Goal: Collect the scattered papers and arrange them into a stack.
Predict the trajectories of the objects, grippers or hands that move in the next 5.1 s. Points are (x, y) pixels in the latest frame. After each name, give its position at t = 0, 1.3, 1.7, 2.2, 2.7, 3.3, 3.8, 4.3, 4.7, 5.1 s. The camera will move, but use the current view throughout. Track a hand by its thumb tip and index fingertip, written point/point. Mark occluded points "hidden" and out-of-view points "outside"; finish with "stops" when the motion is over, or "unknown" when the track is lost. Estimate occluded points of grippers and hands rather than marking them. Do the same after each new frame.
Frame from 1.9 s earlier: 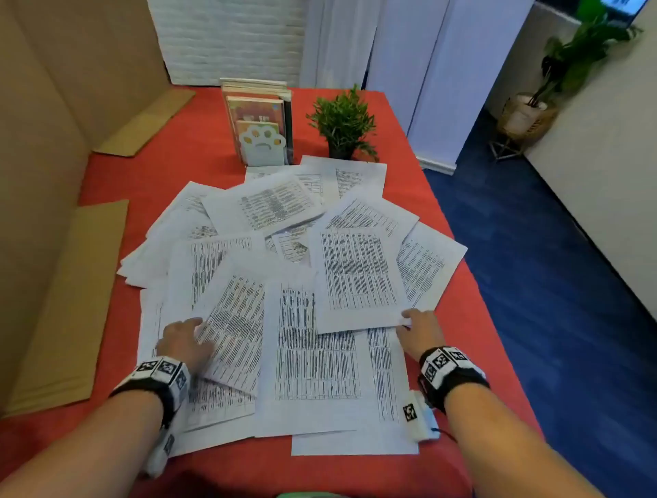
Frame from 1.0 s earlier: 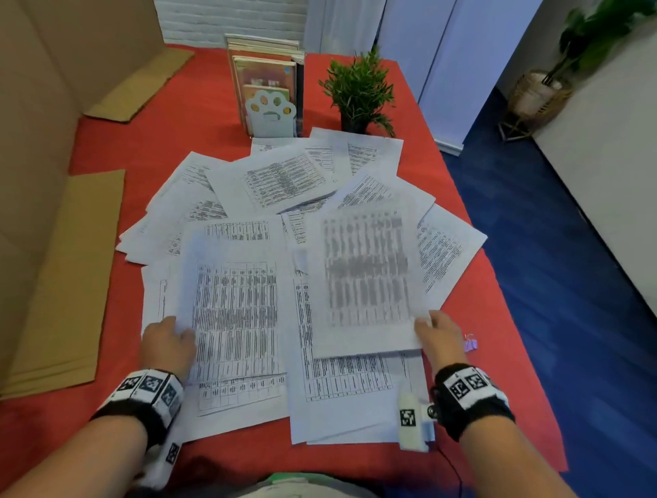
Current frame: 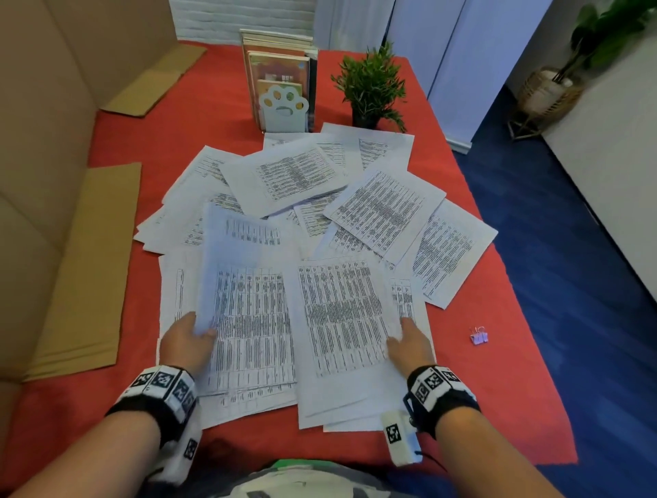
stack of printed papers: (248, 313) (216, 311) (299, 334) (310, 317) (314, 267) (313, 264) (265, 264) (254, 260) (209, 291) (189, 279)
stack of printed papers: (385, 207) (385, 207) (385, 207) (385, 207) (385, 207) (385, 207) (385, 207) (358, 199) (303, 218) (295, 230)
printed paper sheet: (344, 327) (354, 287) hidden hidden hidden hidden hidden hidden hidden hidden
left hand: (212, 326)/(206, 324) (180, 336)/(169, 314) (244, 330)/(243, 325) (273, 306)/(248, 282) (285, 269)/(254, 232) (287, 293)/(284, 283) (239, 283)/(227, 280) (232, 273)/(222, 277) (187, 312)/(177, 319) (155, 309)/(140, 307)
right hand: (394, 338)/(396, 324) (408, 316)/(397, 300) (363, 321)/(356, 310) (358, 318)/(353, 293) (366, 277)/(366, 234) (344, 271)/(354, 265) (451, 266)/(471, 252) (407, 256)/(398, 231) (371, 275)/(347, 245) (347, 279)/(344, 238)

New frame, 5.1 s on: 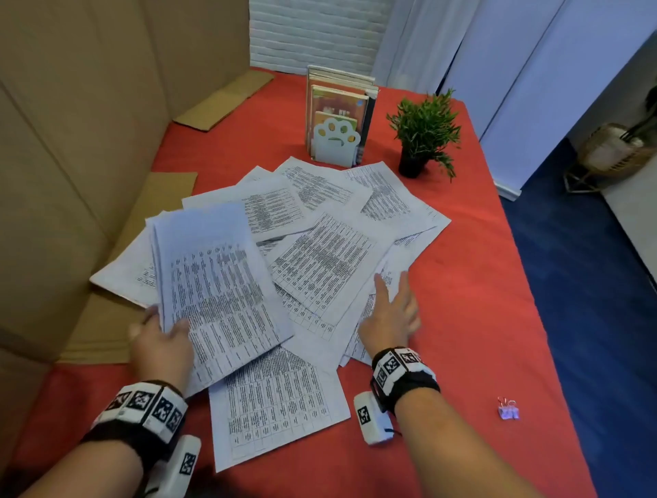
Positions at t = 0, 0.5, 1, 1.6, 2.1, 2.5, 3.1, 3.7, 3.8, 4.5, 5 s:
stack of printed papers: (219, 293) (318, 252) (483, 289) (482, 296) stops
stack of printed papers: (326, 262) (326, 262) (326, 262) (326, 262) (331, 274) (326, 287) (322, 302) (352, 351) (352, 340) (274, 318) (250, 306)
left hand: (182, 318)/(169, 313) (309, 282)/(302, 283) (303, 310)/(289, 292) (243, 309)/(242, 297) (274, 357)/(277, 340) (231, 348)/(209, 309) (232, 348)/(234, 328) (213, 330)/(192, 288) (201, 328)/(176, 285) (236, 304)/(233, 300) (212, 295)/(209, 299)
right hand: (372, 320)/(375, 277) (360, 309)/(358, 297) (486, 335)/(490, 322) (400, 318)/(401, 298) (375, 304)/(402, 286) (373, 307)/(392, 301) (380, 326)/(373, 315) (390, 314)/(384, 311) (392, 307)/(387, 300) (349, 286)/(348, 267) (378, 274)/(377, 250)

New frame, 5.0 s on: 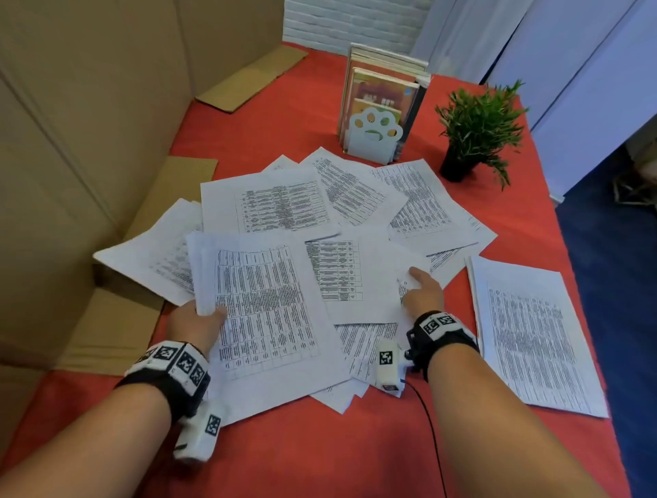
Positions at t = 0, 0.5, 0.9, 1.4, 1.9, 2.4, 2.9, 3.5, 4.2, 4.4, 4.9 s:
stack of printed papers: (265, 320) (261, 394) (257, 399) (308, 379) (348, 368) (354, 354) (350, 355) (332, 388) (344, 394) (341, 405) (347, 405)
printed paper sheet: (270, 207) (270, 207) (270, 207) (270, 207) (264, 253) (252, 307) (281, 299) (252, 362) hidden hidden hidden
left hand: (225, 308)/(221, 311) (213, 380)/(211, 386) (204, 377)/(200, 379) (266, 358)/(263, 355) (202, 312)/(211, 313) (252, 381)/(248, 385) (234, 340)/(231, 309) (242, 361)/(235, 325) (257, 360)/(265, 340) (268, 368)/(259, 366) (274, 371)/(260, 397)
right hand: (414, 298)/(414, 268) (417, 353)/(411, 312) (402, 355)/(408, 326) (352, 370)/(374, 340) (400, 367)/(413, 369) (408, 351)/(406, 352) (391, 365)/(395, 363) (390, 367)/(385, 360) (398, 394)/(395, 381) (393, 397)/(391, 380) (399, 392)/(413, 384)

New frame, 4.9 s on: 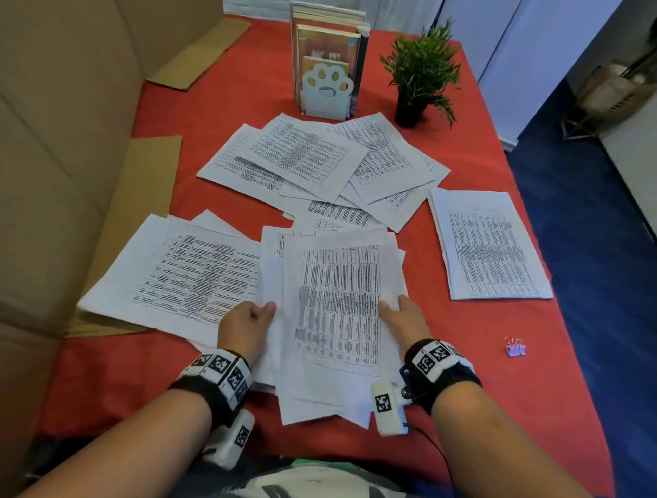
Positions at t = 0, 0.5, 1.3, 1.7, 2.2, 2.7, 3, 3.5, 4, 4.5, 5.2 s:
stack of printed papers: (337, 316) (347, 315) (318, 314) (279, 306) (264, 302) (276, 284) (302, 298) (331, 308) (368, 291) (368, 273) (318, 309)
few printed paper sheets: (177, 277) (177, 277) (177, 277) (177, 277) (177, 277) (177, 277) (177, 277) (177, 277) (189, 281) (245, 296) hidden
left hand: (270, 300)/(261, 322) (270, 315)/(266, 295) (273, 309)/(266, 294) (224, 317)/(227, 299) (201, 313)/(207, 291) (219, 300)/(219, 284) (250, 307)/(252, 299) (292, 296)/(284, 286) (207, 323)/(145, 317) (210, 333)/(219, 294) (265, 299)/(242, 284)
right hand: (378, 300)/(391, 296) (399, 311)/(398, 292) (367, 304)/(368, 281) (387, 296)/(400, 281) (407, 289)/(410, 280) (418, 291)/(411, 290) (400, 308)/(389, 294) (377, 298)/(383, 293) (423, 304)/(415, 296) (406, 297)/(406, 271) (385, 315)/(379, 303)

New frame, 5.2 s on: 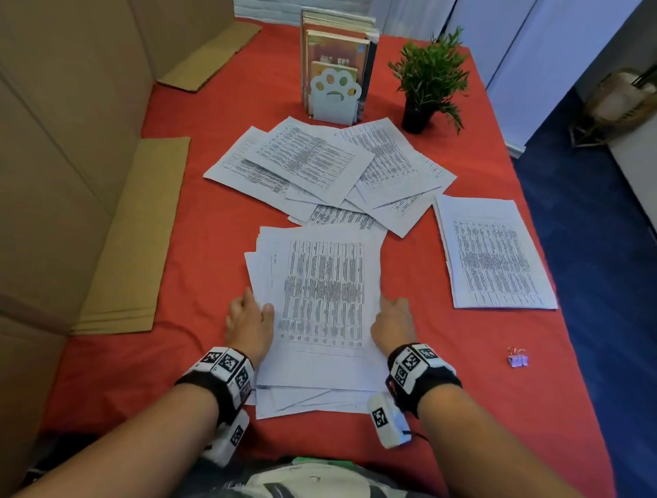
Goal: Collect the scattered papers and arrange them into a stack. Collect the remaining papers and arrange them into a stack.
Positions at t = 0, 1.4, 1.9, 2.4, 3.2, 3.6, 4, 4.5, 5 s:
stack of printed papers: (320, 313) (323, 248) (324, 247) (324, 248) (320, 248) (325, 249) (323, 251) (282, 196) (429, 218)
left hand: (267, 302)/(245, 286) (294, 246)/(253, 214) (289, 241)/(248, 207) (261, 200)/(243, 174) (275, 249)/(258, 214) (293, 261)/(274, 230) (291, 273)/(268, 239) (266, 232)/(252, 213) (315, 255)/(302, 245)
right hand: (387, 321)/(381, 309) (378, 271)/(389, 223) (370, 277)/(371, 241) (373, 274)/(378, 233) (391, 242)/(417, 192) (368, 272)/(376, 240) (361, 268)/(366, 252) (372, 249)/(373, 242) (462, 263)/(462, 265)

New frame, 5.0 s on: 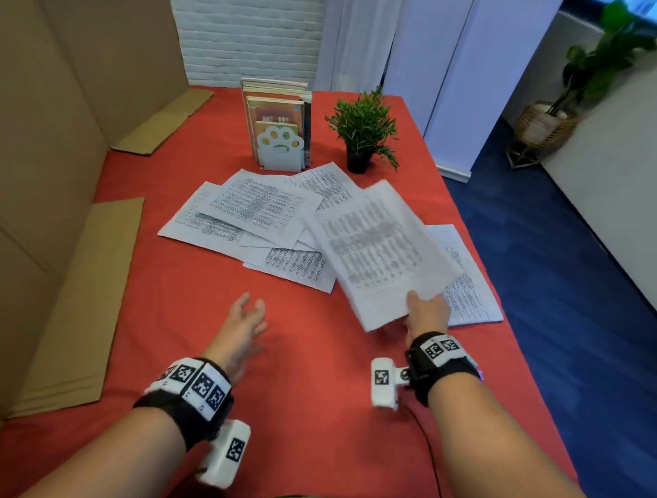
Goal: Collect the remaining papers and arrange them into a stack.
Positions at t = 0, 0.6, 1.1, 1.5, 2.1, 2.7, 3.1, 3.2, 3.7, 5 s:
stack of printed papers: (378, 249) (441, 270) stops
bunch of printed papers: (261, 206) (261, 206) (261, 206) (261, 206) (223, 171) (185, 275) (217, 274) (222, 285) (247, 348) (290, 316)
left hand: (262, 299)/(252, 290) (257, 323)/(250, 313) (238, 286)/(234, 279) (267, 254)/(257, 248) (226, 289)/(224, 275) (176, 359)/(177, 363) (250, 379)/(234, 336) (248, 378)/(231, 333) (238, 363)/(231, 368) (224, 329)/(228, 319)
right hand: (404, 289)/(407, 290) (453, 302)/(502, 295) (320, 269)/(309, 255) (319, 262)/(314, 241) (294, 294)/(285, 271) (279, 351)/(267, 351) (306, 344)/(285, 318) (305, 346)/(288, 334) (350, 342)/(355, 321) (351, 333)/(358, 314)

